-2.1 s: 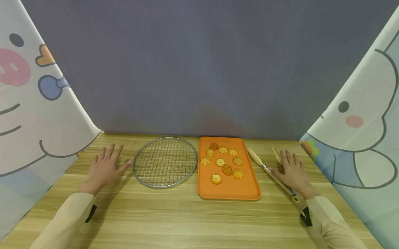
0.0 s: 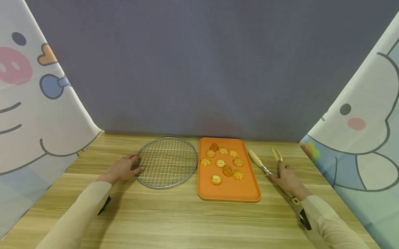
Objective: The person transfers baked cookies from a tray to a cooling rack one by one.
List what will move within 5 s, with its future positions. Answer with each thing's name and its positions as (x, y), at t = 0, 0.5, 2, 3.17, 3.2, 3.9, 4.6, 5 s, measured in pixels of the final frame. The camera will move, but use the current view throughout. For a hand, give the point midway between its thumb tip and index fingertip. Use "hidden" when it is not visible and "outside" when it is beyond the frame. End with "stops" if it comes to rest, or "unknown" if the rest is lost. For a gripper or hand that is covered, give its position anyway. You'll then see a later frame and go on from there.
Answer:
metal tongs with cream tips: (273, 169) (273, 169) (269, 159) (264, 155) (264, 155) (262, 156) (259, 154) (257, 154)
right hand: (277, 172) (278, 171) (275, 164) (267, 159) (267, 159) (265, 160) (262, 158) (260, 158)

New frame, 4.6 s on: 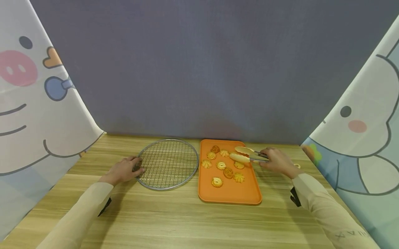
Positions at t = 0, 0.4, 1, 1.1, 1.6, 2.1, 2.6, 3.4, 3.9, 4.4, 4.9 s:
metal tongs with cream tips: (259, 156) (258, 156) (257, 155) (257, 155) (259, 153) (249, 152) (232, 152) (204, 152) (190, 149) (183, 148) (180, 148)
yellow star-shaped cookie: (234, 154) (234, 154) (234, 154) (234, 154) (235, 151) (227, 148) (210, 150) (183, 152) (170, 148) (164, 146) (162, 146)
right hand: (262, 160) (261, 160) (261, 160) (261, 160) (262, 157) (254, 155) (235, 155) (204, 154) (190, 151) (183, 150) (182, 153)

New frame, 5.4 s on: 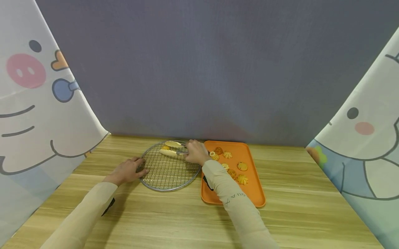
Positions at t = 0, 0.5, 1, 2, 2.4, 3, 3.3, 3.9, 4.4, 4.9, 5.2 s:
metal tongs with cream tips: (183, 150) (185, 147) (190, 146) (213, 148) (224, 152) (234, 159) (234, 162) stops
right hand: (184, 154) (185, 150) (190, 147) (213, 150) (225, 155) (236, 162) (236, 165) stops

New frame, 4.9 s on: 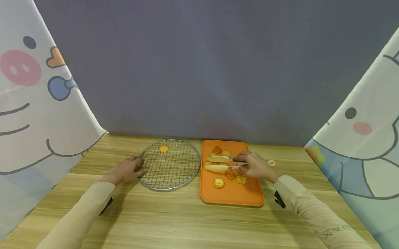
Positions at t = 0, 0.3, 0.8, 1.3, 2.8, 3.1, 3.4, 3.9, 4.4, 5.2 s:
metal tongs with cream tips: (234, 163) (235, 161) (226, 157) (213, 155) (197, 147) (196, 147) (197, 147) (199, 147) (205, 149) (224, 151)
yellow star-shaped cookie: (208, 163) (208, 161) (200, 158) (188, 155) (177, 146) stops
right hand: (237, 167) (237, 164) (228, 161) (214, 157) (198, 148) (197, 150) (197, 149) (199, 149) (205, 150) (225, 154)

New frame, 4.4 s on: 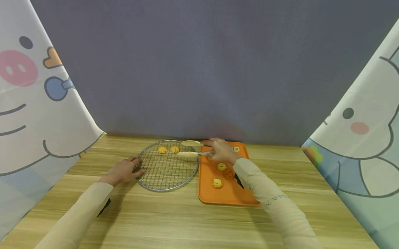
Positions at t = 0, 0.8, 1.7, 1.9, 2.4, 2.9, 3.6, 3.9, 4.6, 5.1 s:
metal tongs with cream tips: (203, 149) (223, 151) (233, 157) (233, 157) (234, 158) (234, 158) (232, 155) (227, 153) (211, 153) (208, 151)
round ridged golden cookie: (211, 157) (211, 157) (211, 157) (211, 157) (211, 156) (211, 156) (210, 153) (204, 151) (189, 153) (188, 151)
right hand: (204, 150) (224, 154) (236, 160) (236, 160) (236, 161) (236, 161) (234, 157) (229, 156) (212, 155) (210, 152)

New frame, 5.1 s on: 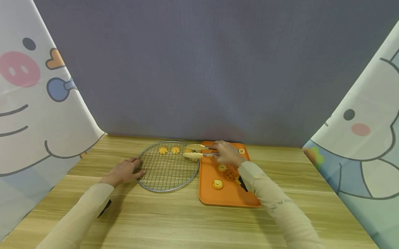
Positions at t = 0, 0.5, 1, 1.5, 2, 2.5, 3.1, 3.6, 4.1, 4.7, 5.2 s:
metal tongs with cream tips: (209, 151) (208, 152) (207, 151) (211, 149) (224, 150) (233, 150) stops
right hand: (210, 153) (209, 154) (208, 153) (212, 151) (225, 152) (235, 153) (240, 153) stops

